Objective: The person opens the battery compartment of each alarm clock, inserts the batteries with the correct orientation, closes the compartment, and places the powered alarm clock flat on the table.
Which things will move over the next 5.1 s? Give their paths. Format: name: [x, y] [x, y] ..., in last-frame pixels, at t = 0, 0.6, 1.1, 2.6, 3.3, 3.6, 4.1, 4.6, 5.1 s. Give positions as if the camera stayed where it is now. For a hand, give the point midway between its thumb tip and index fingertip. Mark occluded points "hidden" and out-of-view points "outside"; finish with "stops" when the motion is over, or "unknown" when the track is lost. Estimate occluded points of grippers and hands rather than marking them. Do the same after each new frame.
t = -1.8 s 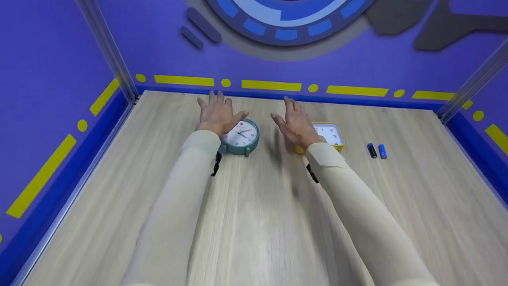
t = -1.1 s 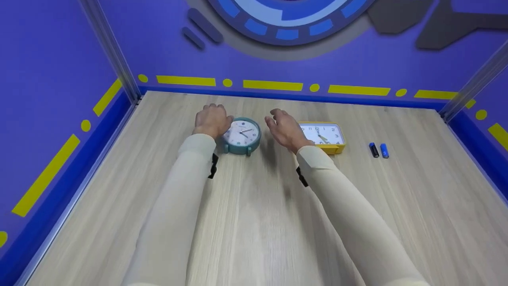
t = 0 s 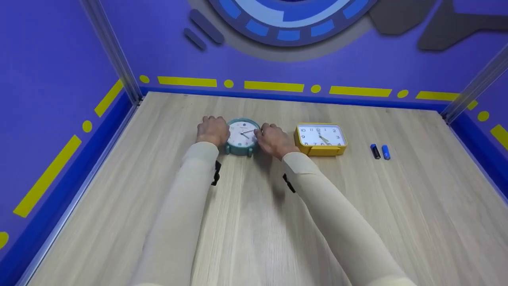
round teal alarm clock: [242, 136] [242, 136] [243, 136] [247, 143] [251, 148] [253, 150] [256, 154] [260, 156] [262, 160]
left hand: [227, 130] [228, 132] [229, 132] [232, 139] [236, 145] [238, 147] [241, 149] [244, 152] [246, 156]
right hand: [262, 132] [262, 136] [263, 135] [267, 141] [271, 146] [273, 149] [276, 152] [279, 155] [282, 158]

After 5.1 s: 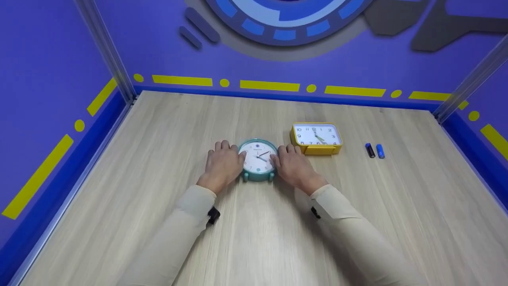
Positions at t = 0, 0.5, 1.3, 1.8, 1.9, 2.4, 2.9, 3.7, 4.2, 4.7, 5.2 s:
round teal alarm clock: [258, 159] [262, 163] [264, 169] [267, 173] [268, 173] [268, 175] [269, 174] [272, 173] [272, 172] [272, 171] [276, 168]
left hand: [242, 155] [245, 160] [249, 165] [251, 168] [251, 168] [252, 171] [248, 173] [252, 175] [253, 175] [258, 168] [265, 167]
right hand: [278, 157] [281, 162] [285, 167] [287, 171] [288, 172] [291, 173] [292, 171] [295, 173] [296, 170] [282, 172] [282, 169]

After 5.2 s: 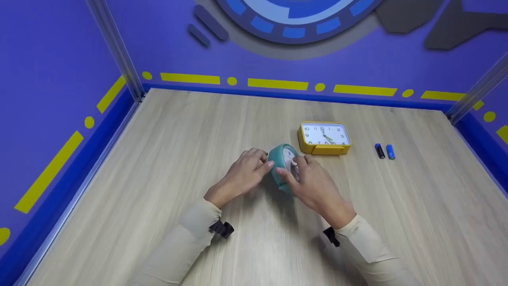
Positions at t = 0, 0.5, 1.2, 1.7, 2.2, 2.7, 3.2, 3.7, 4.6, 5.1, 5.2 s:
round teal alarm clock: [283, 168] [286, 168] [290, 169] [288, 170] [288, 170] [291, 171] [292, 172] [291, 173] [290, 176] [288, 178] [288, 179]
left hand: [272, 167] [277, 165] [285, 161] [283, 162] [280, 168] [283, 173] [277, 175] [276, 176] stops
right hand: [290, 169] [292, 171] [299, 162] [300, 161] [304, 157] [305, 163] [312, 163] [312, 167] [313, 176] [311, 180] [311, 181]

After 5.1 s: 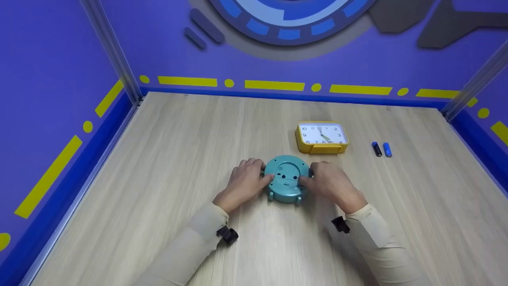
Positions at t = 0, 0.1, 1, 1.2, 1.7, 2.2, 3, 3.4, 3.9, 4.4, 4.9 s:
right hand: [310, 179] [309, 180] [308, 180] [308, 179] [308, 181] [308, 179] [301, 179] [293, 184] [289, 185] stops

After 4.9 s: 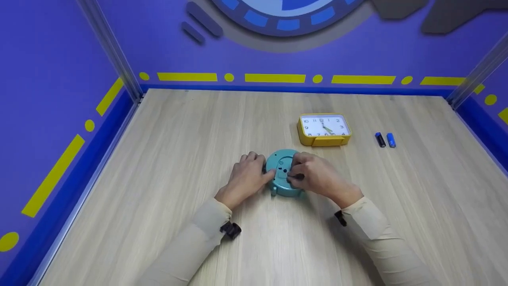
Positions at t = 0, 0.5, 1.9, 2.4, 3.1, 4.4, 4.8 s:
teal battery cover: [287, 180] [287, 177] [287, 173] [287, 171] [288, 171] [315, 159] [316, 159]
right hand: [293, 181] [291, 180] [290, 178] [291, 176] [295, 174] [320, 165] [321, 164]

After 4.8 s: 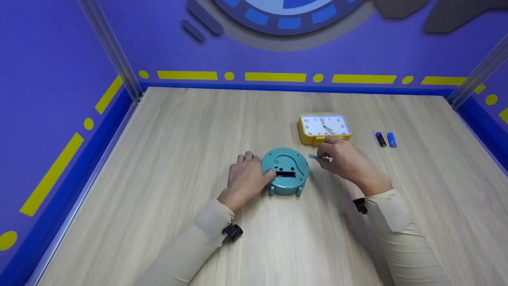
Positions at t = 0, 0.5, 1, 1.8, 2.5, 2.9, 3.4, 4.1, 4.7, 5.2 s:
teal battery cover: [317, 158] [318, 159] [316, 164] [315, 169] stops
right hand: [321, 164] [322, 166] [321, 169] [320, 172] [322, 170] [323, 169] [322, 162] [339, 148] [353, 143] [362, 141]

